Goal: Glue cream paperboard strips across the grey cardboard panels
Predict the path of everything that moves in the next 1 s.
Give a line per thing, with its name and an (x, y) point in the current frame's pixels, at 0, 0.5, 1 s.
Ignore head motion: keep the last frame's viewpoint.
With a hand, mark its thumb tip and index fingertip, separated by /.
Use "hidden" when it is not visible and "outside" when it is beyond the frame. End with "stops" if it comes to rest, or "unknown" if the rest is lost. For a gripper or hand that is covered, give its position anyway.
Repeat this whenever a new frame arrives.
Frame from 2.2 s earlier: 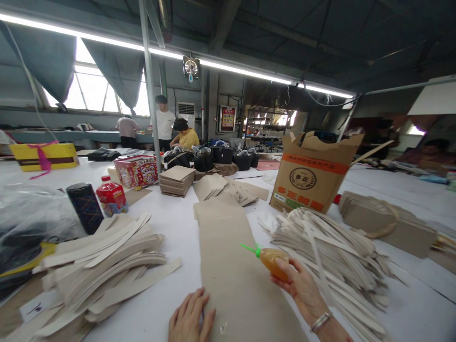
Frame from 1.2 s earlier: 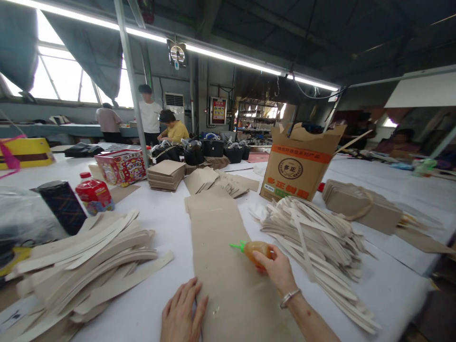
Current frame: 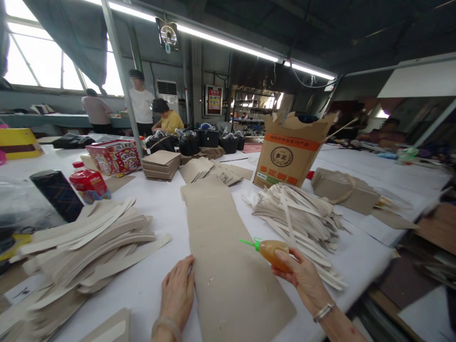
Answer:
amber glue bottle with green nozzle: (275, 255) (277, 256) (259, 262)
right hand: (279, 251)/(279, 249) (277, 253)/(282, 251) (259, 261)/(263, 256)

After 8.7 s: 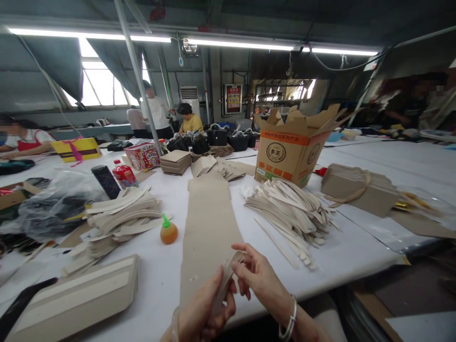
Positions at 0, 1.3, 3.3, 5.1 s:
bunch of cream paperboard strips: (225, 282) (180, 316) hidden (178, 251)
cream paperboard strip: hidden hidden (212, 284) (214, 254)
left hand: (223, 263)/(238, 292) (153, 276)/(159, 266) unknown
right hand: (233, 262)/(231, 251) outside (244, 261)/(250, 268) (241, 244)/(245, 250)

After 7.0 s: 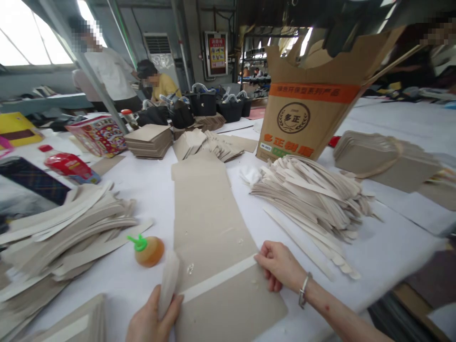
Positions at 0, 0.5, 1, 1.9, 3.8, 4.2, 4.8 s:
bunch of cream paperboard strips: (168, 284) (170, 287) (183, 295) (167, 246) hidden (166, 247) (168, 247)
cream paperboard strip: (217, 278) (232, 276) stops
cream paperboard strip: hidden hidden (193, 308) (208, 241) (208, 241) (207, 240) (211, 239)
left hand: (177, 295)/(173, 301) (179, 300)/(177, 316) (189, 314)/(189, 325) (177, 253)/(174, 257) unknown
right hand: (256, 256)/(262, 260) (224, 265)/(225, 267) (199, 294)/(204, 296) (239, 227)/(245, 228) stops

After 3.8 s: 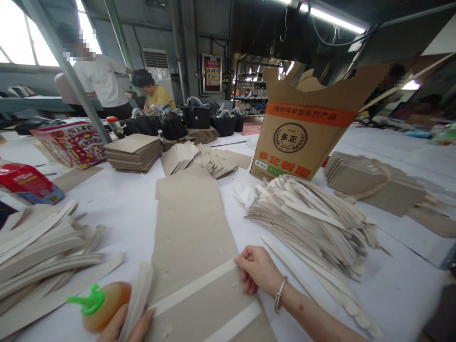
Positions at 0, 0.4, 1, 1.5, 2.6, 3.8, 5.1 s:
bunch of cream paperboard strips: hidden (135, 302) (137, 301) (137, 300) (150, 313) (150, 304) (121, 305)
cream paperboard strip: hidden hidden hidden hidden hidden (162, 316) (183, 292)
right hand: (236, 259)/(241, 264) (235, 259)/(241, 265) (233, 259)/(242, 267) (234, 258)/(241, 265) (168, 312)/(161, 295) (177, 302)/(188, 304) (225, 267)/(228, 267)

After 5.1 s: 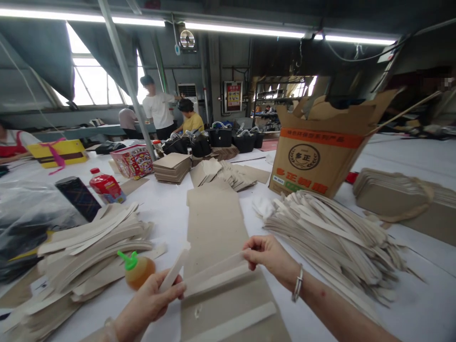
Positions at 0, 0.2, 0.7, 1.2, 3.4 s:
bunch of cream paperboard strips: (174, 271) (179, 258) (179, 244) (178, 244) (206, 238)
cream paperboard strip: (214, 270) (218, 260) (217, 244) (218, 244) (222, 242)
left hand: (188, 282)/(180, 291) (193, 263)/(183, 276) (188, 249)/(186, 257) (188, 248)/(186, 257) (218, 249)/(214, 260)
right hand: (244, 254)/(247, 256) (249, 249)/(255, 252) (244, 236)/(250, 240) (242, 237)/(250, 241) (229, 237)/(228, 228)

